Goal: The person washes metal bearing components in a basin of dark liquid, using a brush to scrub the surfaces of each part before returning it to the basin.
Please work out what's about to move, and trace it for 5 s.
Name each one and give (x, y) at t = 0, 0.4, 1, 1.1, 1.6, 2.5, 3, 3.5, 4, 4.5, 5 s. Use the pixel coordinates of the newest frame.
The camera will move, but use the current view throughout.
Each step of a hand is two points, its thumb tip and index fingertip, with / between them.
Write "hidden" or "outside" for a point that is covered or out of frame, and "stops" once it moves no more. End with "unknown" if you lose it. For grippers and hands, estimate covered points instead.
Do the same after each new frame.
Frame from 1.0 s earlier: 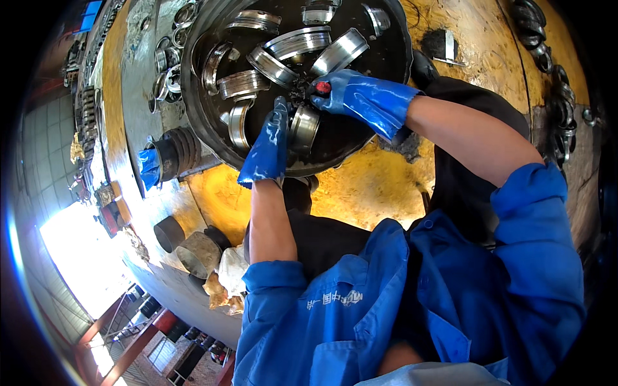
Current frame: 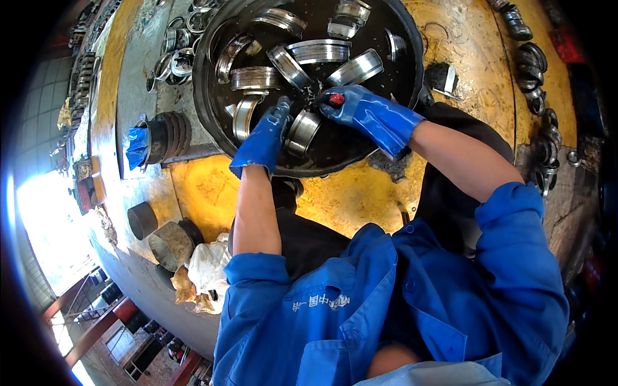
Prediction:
red-handled brush: (323, 99) (319, 149) (318, 102) (310, 122) (330, 114) (330, 133) (324, 147) (328, 135) (325, 133) (325, 151) (322, 133)
shiny steel bearing ring: (301, 133) (304, 128) (293, 131) (288, 137) (296, 128) (295, 131) (296, 130) (296, 130) (295, 131) (299, 128) (294, 132)
right hand: (324, 109)/(319, 101) (331, 154)/(310, 146) (313, 112)/(308, 103) (309, 130)/(298, 119) (333, 125)/(311, 116) (340, 145)/(323, 141) (335, 150)/(319, 148) (337, 145)/(319, 141) (337, 142)/(320, 139) (336, 151)/(319, 147) (337, 141)/(320, 135)

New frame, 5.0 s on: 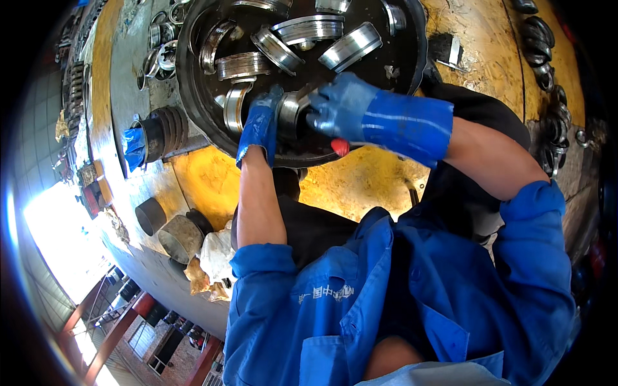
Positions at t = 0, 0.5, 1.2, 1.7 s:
red-handled brush: (320, 117) (319, 116) (315, 91) (323, 75)
left hand: (278, 85)/(286, 93) (278, 86)/(285, 92) (275, 88)/(284, 89) (265, 104)/(276, 94)
right hand: (337, 125)/(318, 119) (334, 124)/(311, 120) (316, 103)/(306, 93) (309, 80)/(303, 76)

